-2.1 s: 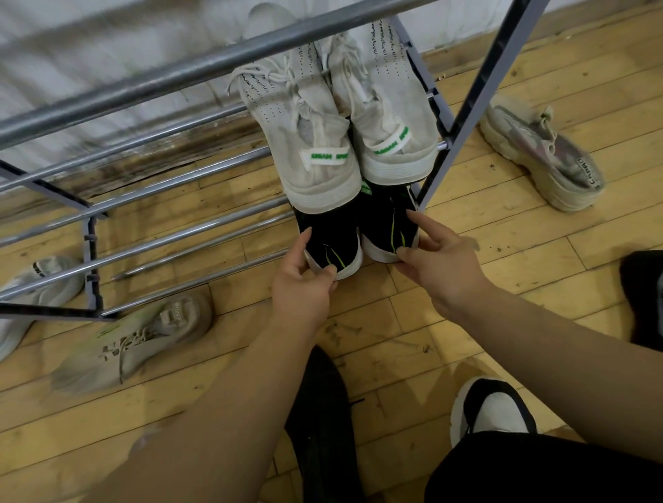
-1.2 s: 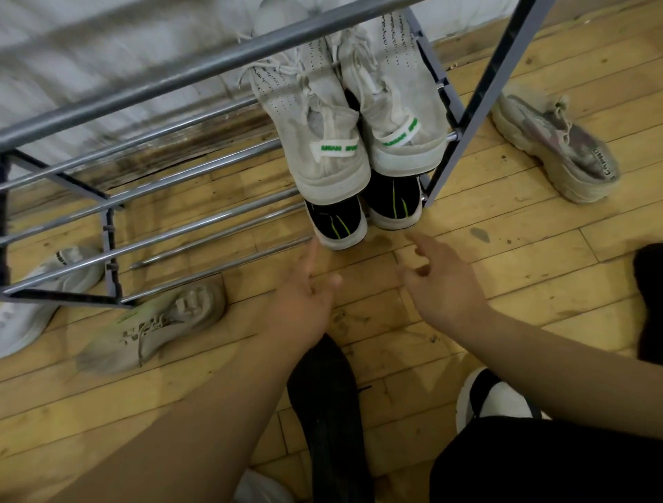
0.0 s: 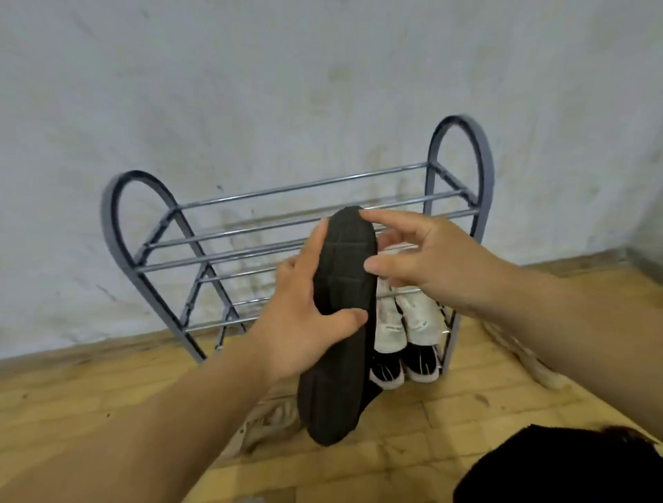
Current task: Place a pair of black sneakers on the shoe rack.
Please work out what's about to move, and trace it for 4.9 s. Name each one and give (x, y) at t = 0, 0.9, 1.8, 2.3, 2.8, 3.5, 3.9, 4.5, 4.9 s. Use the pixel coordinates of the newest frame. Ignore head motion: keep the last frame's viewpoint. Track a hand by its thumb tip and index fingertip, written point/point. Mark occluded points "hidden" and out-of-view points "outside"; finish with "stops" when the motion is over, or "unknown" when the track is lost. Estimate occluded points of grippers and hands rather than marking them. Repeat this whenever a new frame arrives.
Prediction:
black sneaker with orange marks: (339, 327) (242, 358) (592, 356) outside outside outside outside outside outside
left hand: (363, 308)/(320, 214) (246, 289)/(254, 244) (567, 327)/(594, 271) (643, 440)/outside (644, 455)/outside (646, 468)/outside (656, 471)/outside outside outside
right hand: (363, 264)/(357, 211) (319, 291)/(313, 243) (647, 340)/(646, 274) outside outside outside outside outside outside

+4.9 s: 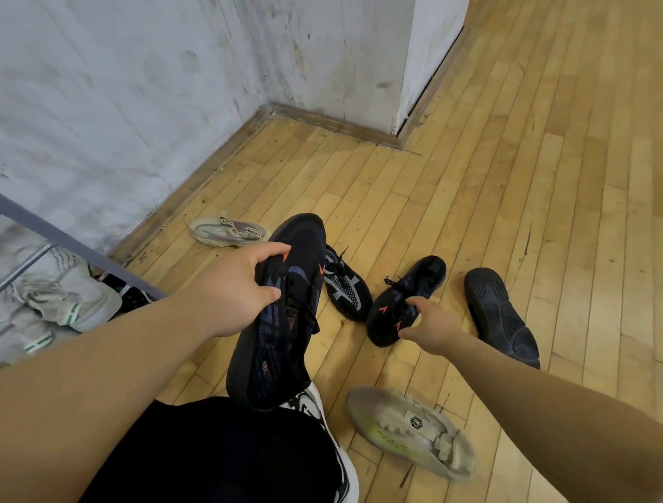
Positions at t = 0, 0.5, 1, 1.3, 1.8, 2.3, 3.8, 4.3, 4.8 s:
black sneaker with orange marks: (280, 313) (277, 304) (271, 296) (262, 270) outside outside outside outside outside
black sneaker with orange marks: (406, 301) (396, 289) (394, 293) (368, 287) (101, 235) outside outside outside outside
left hand: (275, 286)/(291, 242) (273, 278)/(286, 237) (263, 270)/(273, 229) (249, 248)/(254, 205) outside unknown
right hand: (401, 331)/(411, 297) (372, 329)/(376, 287) (385, 331)/(359, 279) (345, 295)/(360, 239) (120, 168)/(116, 77) outside outside outside outside

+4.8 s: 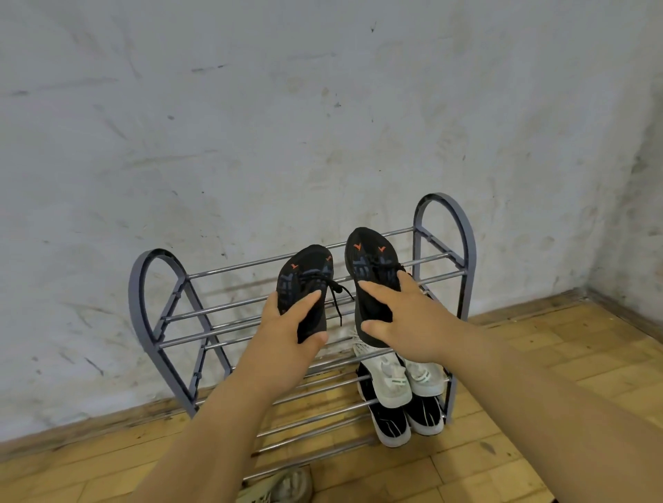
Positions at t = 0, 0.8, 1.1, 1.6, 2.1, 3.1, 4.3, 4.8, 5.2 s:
black sneaker with orange marks: (306, 290) (304, 295) (321, 280) (384, 368) (348, 366) (359, 316) (382, 312) stops
black sneaker with orange marks: (375, 284) (376, 287) (394, 277) (495, 315) (454, 358) (405, 312) (416, 304) (418, 305) (418, 309)
left hand: (326, 330)/(318, 286) (312, 320)/(305, 291) (328, 324)/(317, 282) (364, 417)/(374, 363) (360, 403)/(342, 361) (391, 357)/(360, 315) (391, 346)/(391, 317) (389, 369)/(380, 329) (296, 457)/(302, 406)
right hand: (363, 321)/(363, 277) (374, 300)/(371, 270) (406, 293)/(401, 257) (546, 350)/(519, 302) (483, 383)/(458, 341) (405, 325)/(413, 294) (424, 335)/(424, 294) (426, 358)/(420, 322) (357, 431)/(340, 388)

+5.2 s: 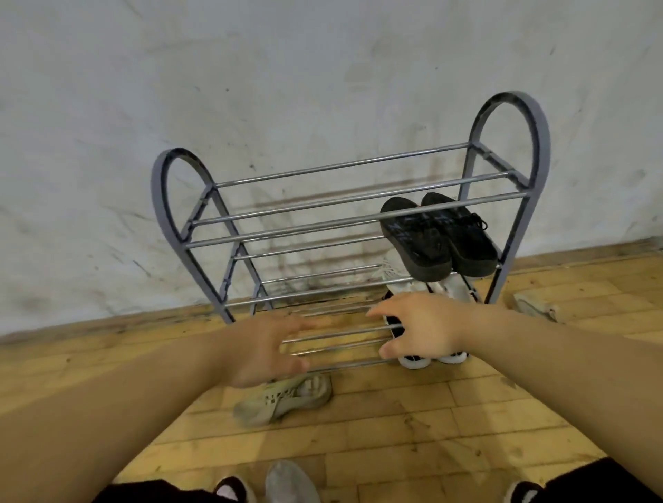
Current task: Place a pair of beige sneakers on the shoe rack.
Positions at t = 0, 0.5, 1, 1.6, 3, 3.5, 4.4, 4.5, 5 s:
beige sneaker with lime stripe: (283, 399) (283, 399) (283, 399) (272, 408) (145, 416) (111, 384) (288, 280) (379, 273) (662, 371)
cream sneaker with pink panels: hidden hidden outside outside outside (46, 471) hidden hidden hidden
left hand: (312, 361)/(323, 317) (225, 425)/(241, 388) (264, 456)/(262, 428) (241, 420)/(222, 405) outside outside (268, 335)/(271, 255) (347, 324)/(357, 241) (654, 402)/outside
right hand: (377, 346)/(363, 305) (287, 439)/(287, 403) (290, 441)/(297, 422) (289, 399)/(305, 373) (135, 420)/(151, 382) (106, 391)/(130, 349) (337, 277)/(326, 234) (434, 272)/(419, 227) outside

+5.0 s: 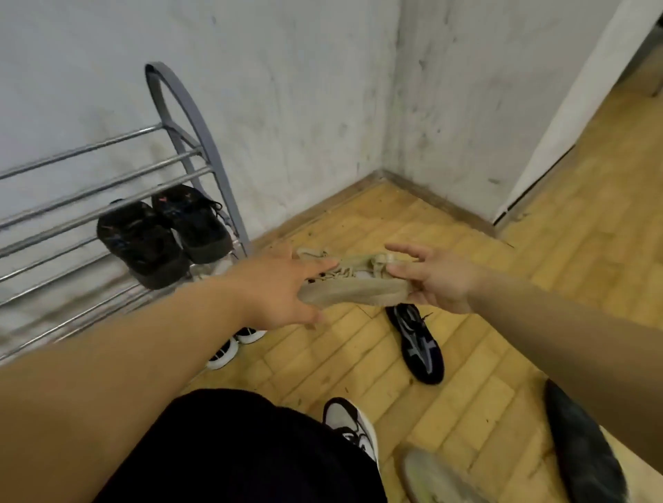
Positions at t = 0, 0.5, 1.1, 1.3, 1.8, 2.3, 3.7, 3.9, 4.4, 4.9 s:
beige sneaker with lime stripe: (347, 281) (379, 327) (371, 326) (368, 325) (329, 251) outside outside outside (84, 126) (114, 154)
beige sneaker with lime stripe: (440, 481) (440, 481) outside outside (423, 354) (75, 265) outside outside (31, 186) (48, 182)
left hand: (331, 313)/(341, 253) (369, 345)/(375, 301) (363, 345)/(368, 300) (360, 342)/(364, 299) (322, 281)/(308, 232) outside outside outside (61, 217)/outside (77, 214)/(63, 177)
right hand: (388, 269)/(384, 250) (430, 456)/(435, 434) (423, 471)/(420, 453) (425, 462)/(416, 447) (419, 302)/(408, 283) (110, 130)/(72, 93) outside (32, 260)/outside (102, 138)/(133, 89) (127, 181)/(125, 142)

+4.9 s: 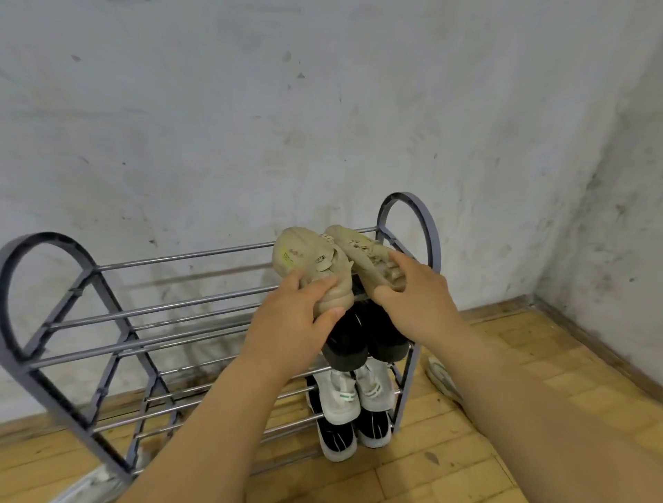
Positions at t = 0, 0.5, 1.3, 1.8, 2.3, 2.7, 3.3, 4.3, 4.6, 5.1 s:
beige sneaker with lime stripe: (366, 259) (378, 254) (384, 254) (388, 257) (388, 257) (388, 257) (388, 257) (388, 257) (388, 257) hidden
beige sneaker with lime stripe: (314, 268) (319, 263) (338, 259) (339, 260) (339, 260) (339, 260) (339, 260) (339, 260) (339, 260) hidden
cream sneaker with pink panels: (443, 381) (443, 381) (443, 381) (443, 381) (443, 381) (458, 390) (508, 453) outside outside outside
left hand: (339, 305)/(333, 271) (342, 298)/(338, 267) (358, 298)/(350, 258) (380, 310)/(364, 268) (476, 414)/(466, 373) (462, 432)/(449, 398) (479, 476)/(461, 433) outside outside outside
right hand: (379, 288)/(380, 254) (382, 277)/(392, 247) (398, 282)/(411, 251) (417, 286)/(425, 251) (506, 417)/(513, 388) (478, 420)/(493, 393) (546, 462)/(550, 437) outside outside outside

